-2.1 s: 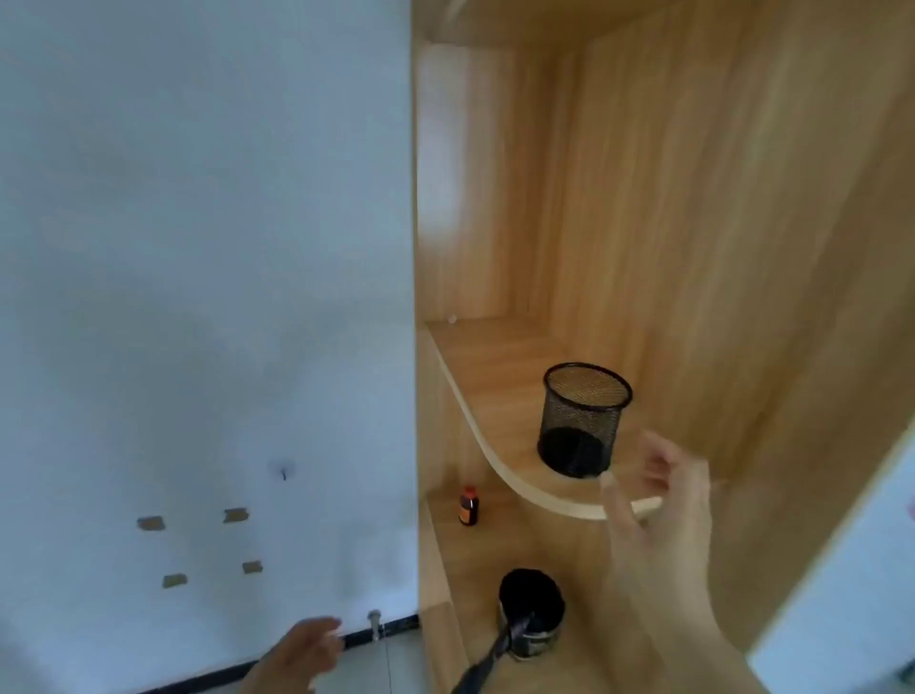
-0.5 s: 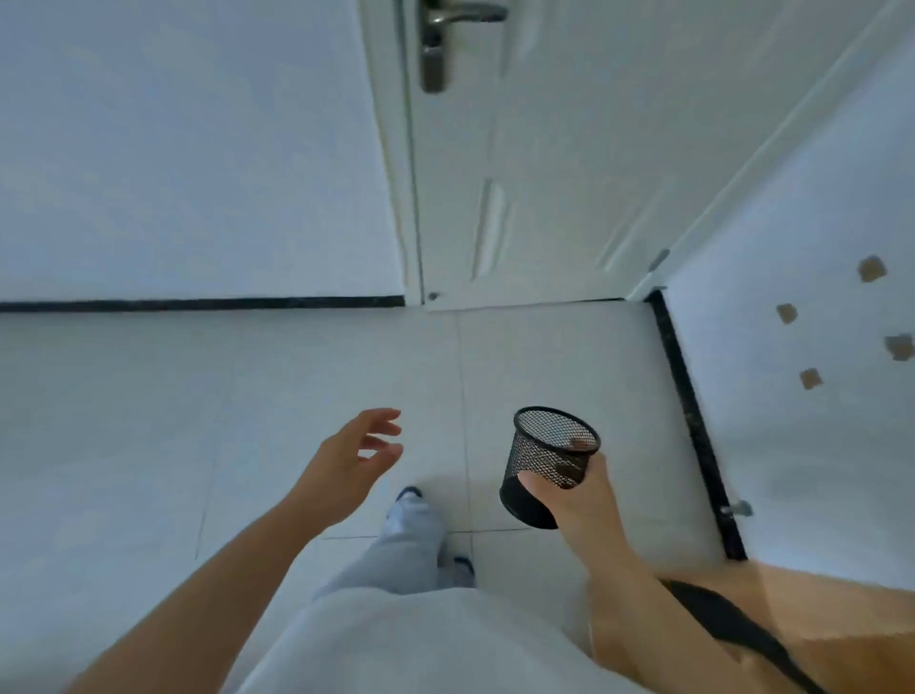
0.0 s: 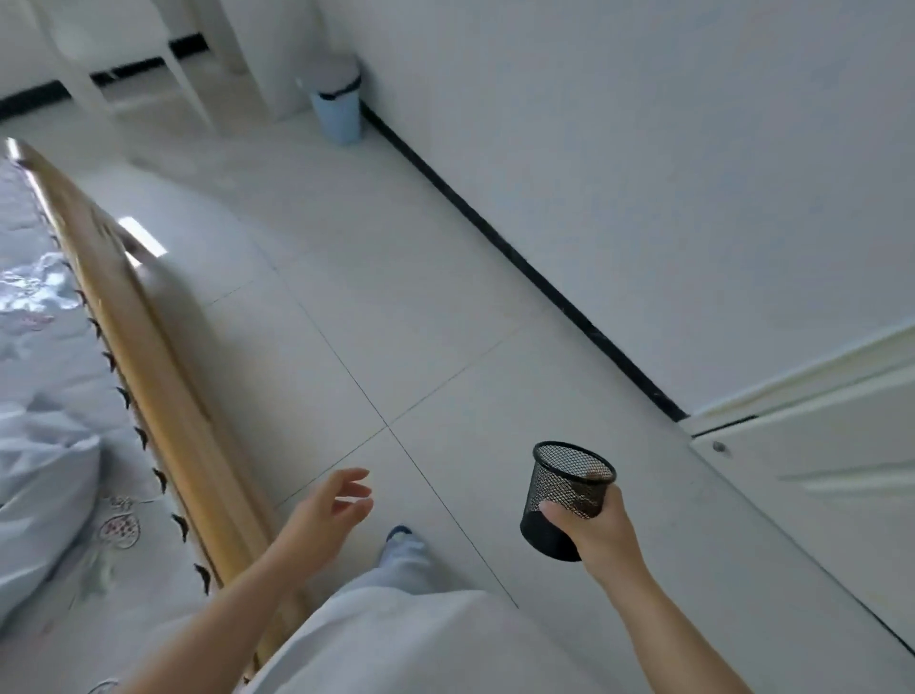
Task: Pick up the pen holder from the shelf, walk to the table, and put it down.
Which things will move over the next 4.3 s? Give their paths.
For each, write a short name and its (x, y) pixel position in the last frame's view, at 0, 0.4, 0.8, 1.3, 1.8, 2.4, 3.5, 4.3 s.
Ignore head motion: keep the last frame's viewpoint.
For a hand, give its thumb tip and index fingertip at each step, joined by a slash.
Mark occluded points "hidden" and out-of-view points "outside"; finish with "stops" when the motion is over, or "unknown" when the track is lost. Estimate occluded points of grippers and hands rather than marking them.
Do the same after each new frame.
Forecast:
black mesh pen holder: (566, 499) (429, 326) (300, 177) (196, 66) outside outside outside outside
left hand: (368, 499)/(371, 475) (251, 307)/(255, 295) (149, 241)/(150, 239) (86, 111)/(87, 110) (55, 6)/(56, 5) outside outside outside
right hand: (541, 505)/(573, 480) (406, 332)/(439, 317) (282, 184)/(307, 173) (181, 73)/(203, 66) outside outside outside outside

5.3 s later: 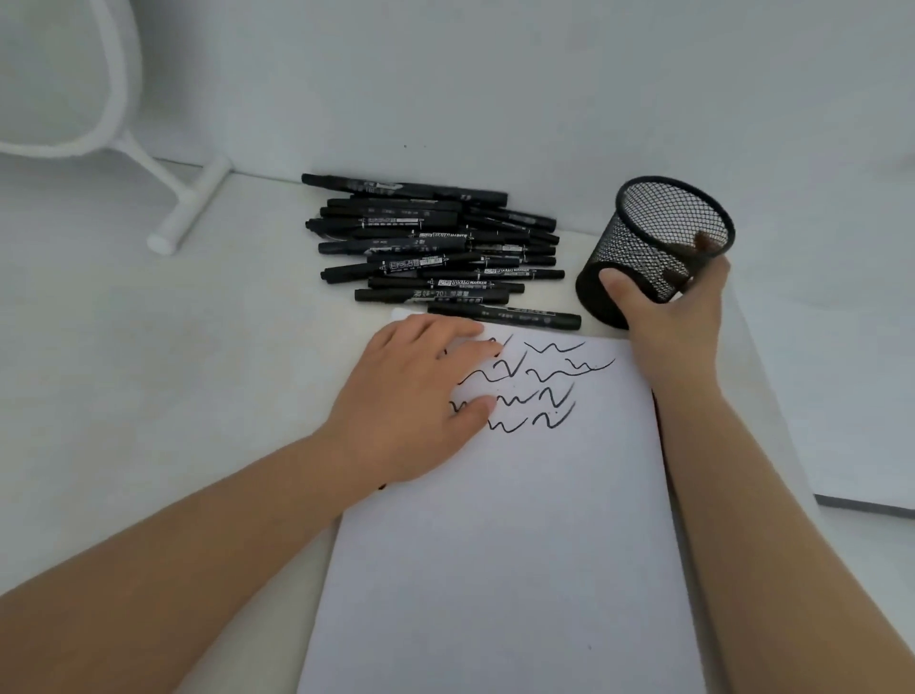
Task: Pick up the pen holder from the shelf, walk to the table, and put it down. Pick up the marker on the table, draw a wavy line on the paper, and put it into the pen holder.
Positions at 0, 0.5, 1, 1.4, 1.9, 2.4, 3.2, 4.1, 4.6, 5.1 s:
black marker: (505, 315) (505, 315) (505, 315) (492, 312) (504, 326) (620, 448) (883, 407) (530, 426) (561, 416) (521, 414)
left hand: (489, 389)/(496, 335) (491, 384)/(498, 336) (467, 387)/(478, 346) (454, 398)/(469, 359) (427, 336)/(431, 270) (543, 471)/(501, 445) (351, 355)/(324, 422) (399, 369)/(391, 421) (425, 406)/(432, 420) (438, 422)/(440, 424)
right hand: (607, 271)/(674, 242) (609, 268)/(684, 236) (568, 306)/(551, 289) (529, 316)/(531, 296) (536, 339)/(529, 322) (584, 385)/(584, 441) (809, 336)/(823, 382) (488, 412)/(497, 437) (543, 389)/(506, 398) (503, 389)/(504, 409)

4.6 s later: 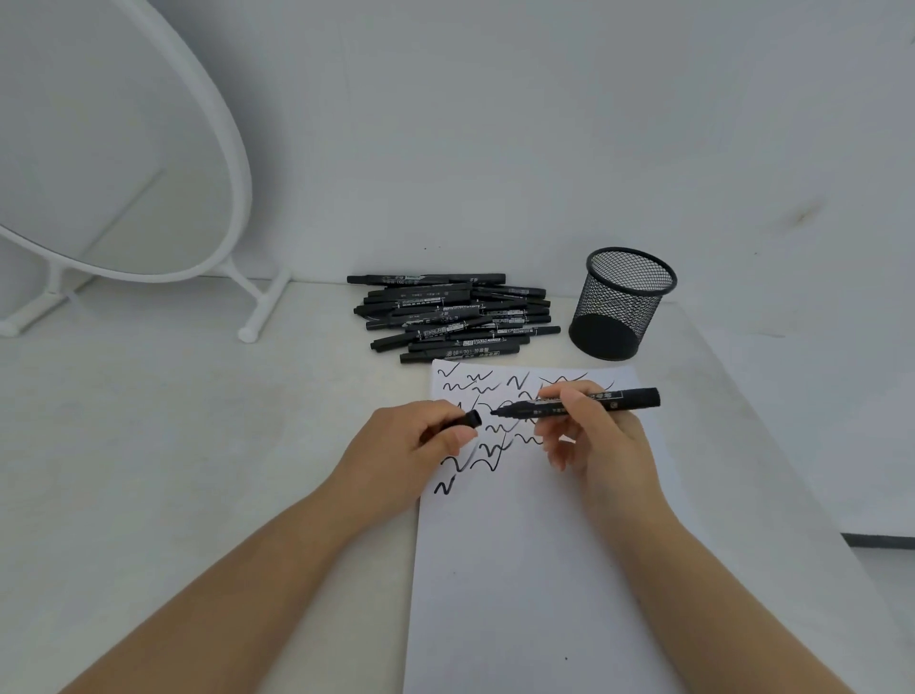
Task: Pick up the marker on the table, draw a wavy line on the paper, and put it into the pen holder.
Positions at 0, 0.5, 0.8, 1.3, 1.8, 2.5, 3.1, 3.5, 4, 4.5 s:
black marker: (576, 403) (546, 411) (544, 413) (554, 413) (547, 400) (628, 236) (633, 289) (624, 289) stops
black marker: (460, 353) (460, 353) (460, 353) (460, 353) (460, 353) (460, 353) (459, 347) (460, 343) (506, 313) (590, 397)
left hand: (470, 427)/(478, 435) (483, 434)/(484, 437) (489, 431)/(485, 442) (488, 436)/(484, 457) (489, 421)/(491, 457) (426, 347)/(426, 328) (417, 352)/(414, 343) (418, 354)/(416, 348) (445, 344)/(446, 338) (519, 413)/(496, 459)
right hand: (559, 392)/(534, 402) (530, 398)/(534, 411) (529, 397)/(530, 421) (535, 406)/(536, 428) (535, 387)/(535, 424) (615, 241)/(623, 230) (630, 273)/(639, 268) (629, 266)/(644, 251) (518, 328)/(518, 330) (558, 369)/(569, 397)

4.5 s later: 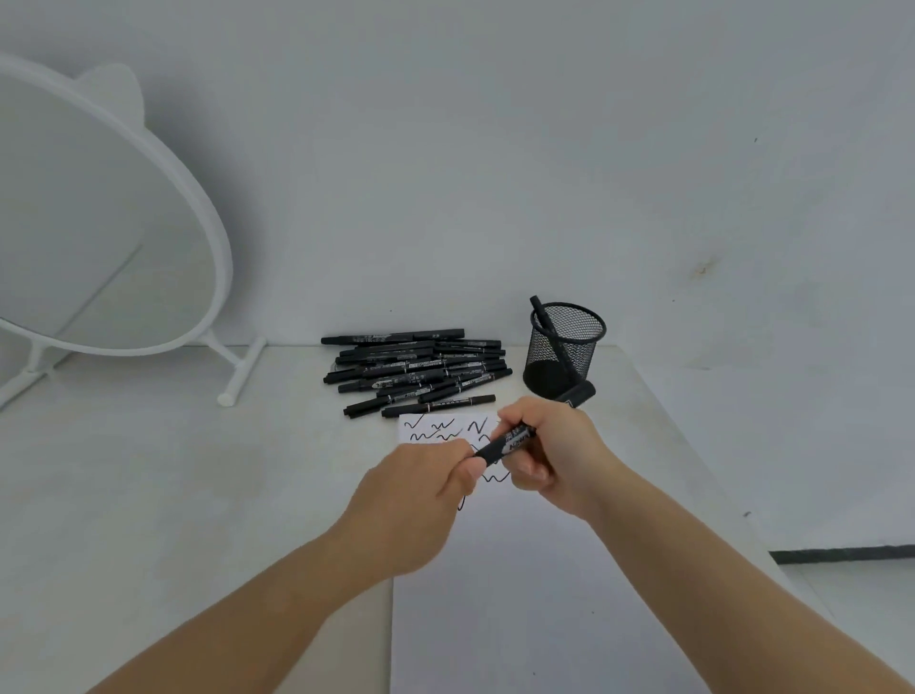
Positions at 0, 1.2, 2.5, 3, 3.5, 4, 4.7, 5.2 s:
black marker: (520, 434) (554, 462) (503, 455) (510, 455) (482, 430) (489, 372) (585, 322) (584, 337)
left hand: (474, 452)/(456, 495) (428, 453)/(429, 482) (457, 476)/(453, 492) (458, 479)/(452, 507) (438, 450)/(438, 483) (421, 415)/(423, 428) (400, 403)/(400, 394) (397, 404)/(391, 400)
right hand: (506, 412)/(514, 435) (519, 457)/(541, 472) (495, 440)/(490, 461) (489, 444)/(494, 466) (492, 425)/(491, 465) (496, 395)/(492, 378) (580, 315)/(593, 304) (580, 328)/(593, 305)

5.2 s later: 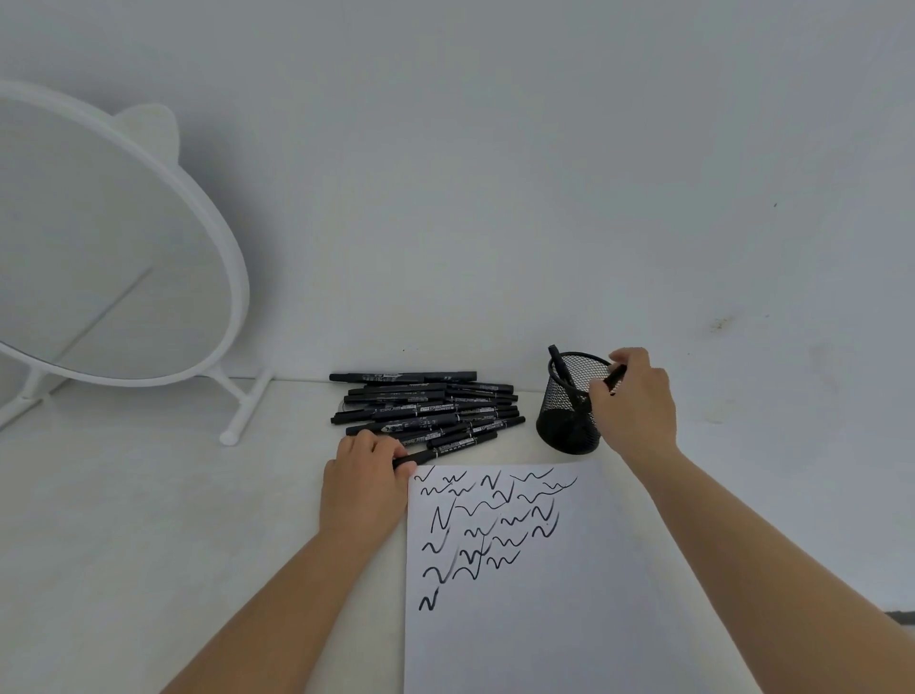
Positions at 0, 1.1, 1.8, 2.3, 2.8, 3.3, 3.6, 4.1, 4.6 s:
black marker: (445, 449) (702, 467) (555, 563) (606, 525) (577, 519) (528, 538) (524, 539) (527, 535) (527, 524)
left hand: (407, 451)/(401, 445) (440, 510)/(445, 562) (454, 524)/(454, 556) (451, 520)/(453, 541) (468, 544)/(466, 550) (482, 561)/(480, 565) (480, 560)/(477, 567) (479, 557)/(479, 582) (482, 553)/(492, 586)
right hand: (601, 381)/(613, 358) (680, 447)/(666, 471) (524, 551)/(531, 575) (570, 510)/(568, 511) (569, 502)/(568, 514) (517, 524)/(518, 539) (514, 526)/(510, 541) (510, 525)/(512, 542) (512, 518)/(508, 539)

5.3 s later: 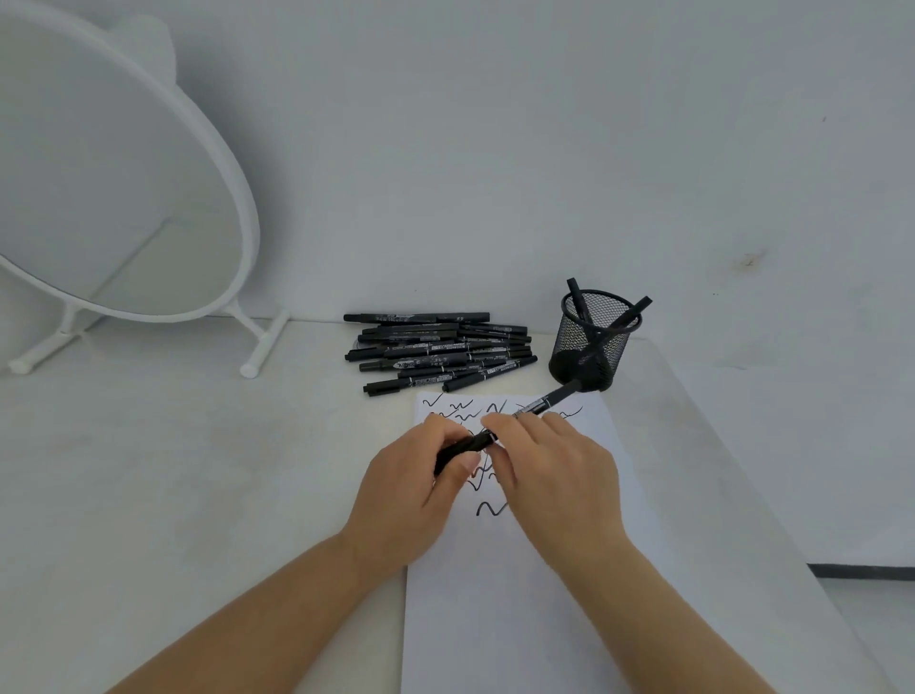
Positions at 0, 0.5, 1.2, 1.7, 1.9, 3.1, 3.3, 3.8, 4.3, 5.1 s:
black marker: (512, 419) (647, 258) (600, 311) (606, 330) (598, 341) stops
black marker: (417, 381) (417, 381) (423, 379) (412, 383) (393, 373) (728, 357) (642, 406) (598, 456) (645, 431) (570, 434)
left hand: (476, 454)/(477, 452) (373, 390)/(374, 373) (386, 382)/(387, 372) (372, 385)/(369, 385) (357, 378)/(358, 384) (398, 418)/(393, 445) (456, 421)/(452, 438) (453, 442)/(460, 464) (450, 440)/(447, 466) (472, 467)/(480, 477)
right hand: (503, 458)/(495, 439) (636, 255)/(630, 253) (591, 310)/(600, 306) (602, 308)/(623, 287) (609, 315)/(617, 287) (701, 341)/(677, 365) (592, 399)/(586, 409) (554, 453)/(563, 463) (594, 417)/(599, 420) (546, 422)/(547, 438)

